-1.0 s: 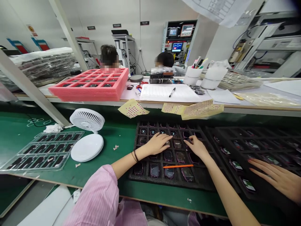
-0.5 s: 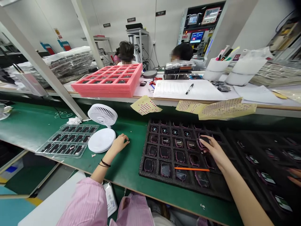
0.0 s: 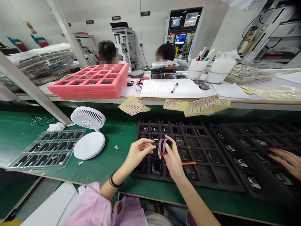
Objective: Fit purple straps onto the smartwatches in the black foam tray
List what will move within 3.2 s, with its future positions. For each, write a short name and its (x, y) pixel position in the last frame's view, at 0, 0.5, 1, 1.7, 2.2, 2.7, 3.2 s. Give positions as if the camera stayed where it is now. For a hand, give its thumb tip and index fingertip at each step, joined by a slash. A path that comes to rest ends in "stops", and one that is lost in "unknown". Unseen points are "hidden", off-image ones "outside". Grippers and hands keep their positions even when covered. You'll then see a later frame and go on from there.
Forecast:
stacked pair of purple smartwatches: (165, 146) (161, 150) (160, 154) (157, 154) (159, 153) (161, 152) (164, 153)
left hand: (152, 145)/(152, 144) (157, 148)/(157, 146) (154, 149)/(155, 147) (146, 152)/(150, 147) (116, 149)/(116, 151) (154, 147)/(156, 146) (158, 150)/(158, 148)
right hand: (168, 144)/(166, 137) (161, 150)/(162, 142) (157, 155)/(162, 146) (156, 154)/(160, 143) (158, 152)/(160, 142) unknown

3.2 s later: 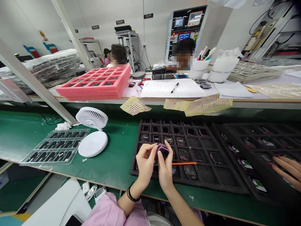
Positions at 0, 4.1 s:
stacked pair of purple smartwatches: (162, 151) (198, 142)
right hand: (160, 152)/(165, 142) (193, 146)/(193, 138)

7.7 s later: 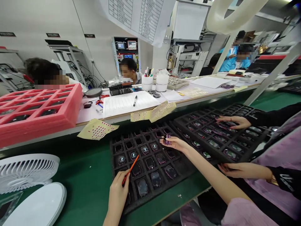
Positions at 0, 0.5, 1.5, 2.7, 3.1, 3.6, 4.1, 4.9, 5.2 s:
orange pry stick: (131, 169) (131, 168) (106, 160) (105, 166) (105, 166) (105, 166) (95, 166) (99, 174) (101, 176)
purple smartwatch body: hidden hidden (120, 142) (110, 156) (110, 156) (110, 158) (109, 161) hidden hidden
purple smartwatch body: hidden hidden hidden (117, 144) (117, 144) (117, 144) (117, 144) (115, 148) (115, 150)
left hand: (129, 175)/(131, 172) (129, 175)/(131, 172) (106, 164)/(109, 163) (103, 166)/(110, 171) (103, 166)/(110, 171) (103, 166)/(110, 172) (99, 164)/(102, 172) unknown
right hand: (165, 140)/(163, 138) (163, 139)/(165, 139) (116, 142)/(118, 141) (101, 153)/(107, 156) (101, 152)/(109, 157) (102, 153)/(108, 157) (102, 157)/(105, 161) (122, 134)/(126, 130) (124, 135)/(127, 133)

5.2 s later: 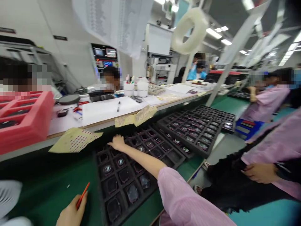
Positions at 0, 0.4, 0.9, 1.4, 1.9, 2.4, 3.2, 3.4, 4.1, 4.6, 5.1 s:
orange pry stick: (83, 195) (90, 184) (94, 185) (91, 186) (92, 185) (94, 185) (68, 202) (72, 206) (94, 183) (99, 181) (100, 180)
purple smartwatch body: (99, 160) (98, 163) (95, 176) (92, 177) (94, 179) (97, 178) (111, 144) (111, 147) stops
purple smartwatch body: (121, 144) (121, 144) (121, 144) (121, 144) (121, 144) (121, 144) (119, 140) (119, 139) (105, 163) (102, 173) (105, 175)
left hand: (87, 195)/(86, 205) (89, 186)/(96, 189) (93, 184)/(100, 193) (90, 186)/(98, 196) (91, 186)/(100, 194) (92, 186)/(102, 193) (75, 197)/(70, 216) (79, 200)/(73, 218) (94, 185)/(100, 192) (98, 182)/(105, 192) (99, 181)/(106, 190)
right hand: (109, 143)/(113, 140) (97, 157)/(98, 155) (89, 169)/(98, 172) (86, 170)/(97, 173) (87, 171)/(98, 178) (90, 171)/(103, 178) (109, 142)/(108, 143) (115, 140)/(116, 140) (101, 159)/(102, 159) (93, 169)/(99, 169) (96, 169)/(104, 172)

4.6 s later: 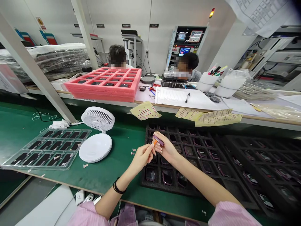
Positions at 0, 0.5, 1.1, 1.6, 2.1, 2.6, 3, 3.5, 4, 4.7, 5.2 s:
orange pry stick: (154, 144) (154, 144) (134, 139) (142, 142) (150, 144) (159, 143) (158, 143) (153, 140) (135, 146) (142, 145) (164, 145)
purple smartwatch body: (159, 141) (158, 143) (171, 125) (173, 128) stops
purple smartwatch body: (183, 131) (183, 131) (183, 131) (183, 128) (172, 132) (163, 141) (165, 140) (164, 140) (183, 126) (183, 129) (183, 129)
purple smartwatch body: (193, 131) (193, 131) (193, 131) (193, 131) (193, 131) (193, 131) (193, 131) (193, 131) (193, 131) (189, 128) (169, 143)
left hand: (155, 144)/(154, 154) (155, 144)/(155, 153) (141, 139)/(137, 146) unknown
right hand: (154, 134)/(156, 137) (154, 135)/(157, 141) (168, 124)/(169, 124) (179, 126)/(181, 126) (172, 126)/(171, 128) (159, 133)/(160, 138) (160, 133)/(161, 138) (158, 136)/(157, 137) (180, 123)/(179, 123) (184, 128)/(184, 128) (165, 135)/(166, 140)

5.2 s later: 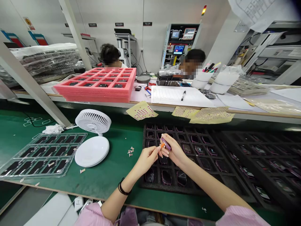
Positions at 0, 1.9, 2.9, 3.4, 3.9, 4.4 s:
orange pry stick: (161, 146) (130, 147) (161, 147) (162, 148) (156, 144) (154, 142)
purple smartwatch body: (166, 144) (191, 129) stops
purple smartwatch body: (200, 131) (200, 128) (166, 144) (165, 145) (164, 147) (172, 139)
left hand: (160, 146)/(160, 157) (133, 147)/(132, 151) (162, 146)/(162, 155) (162, 147)/(162, 156) (161, 145)/(159, 153) (158, 141)/(155, 148)
right hand: (162, 135)/(163, 140) (195, 123)/(197, 124) (162, 136)/(164, 142) (161, 138)/(162, 142) (160, 140)/(162, 143) (171, 133)/(171, 135)

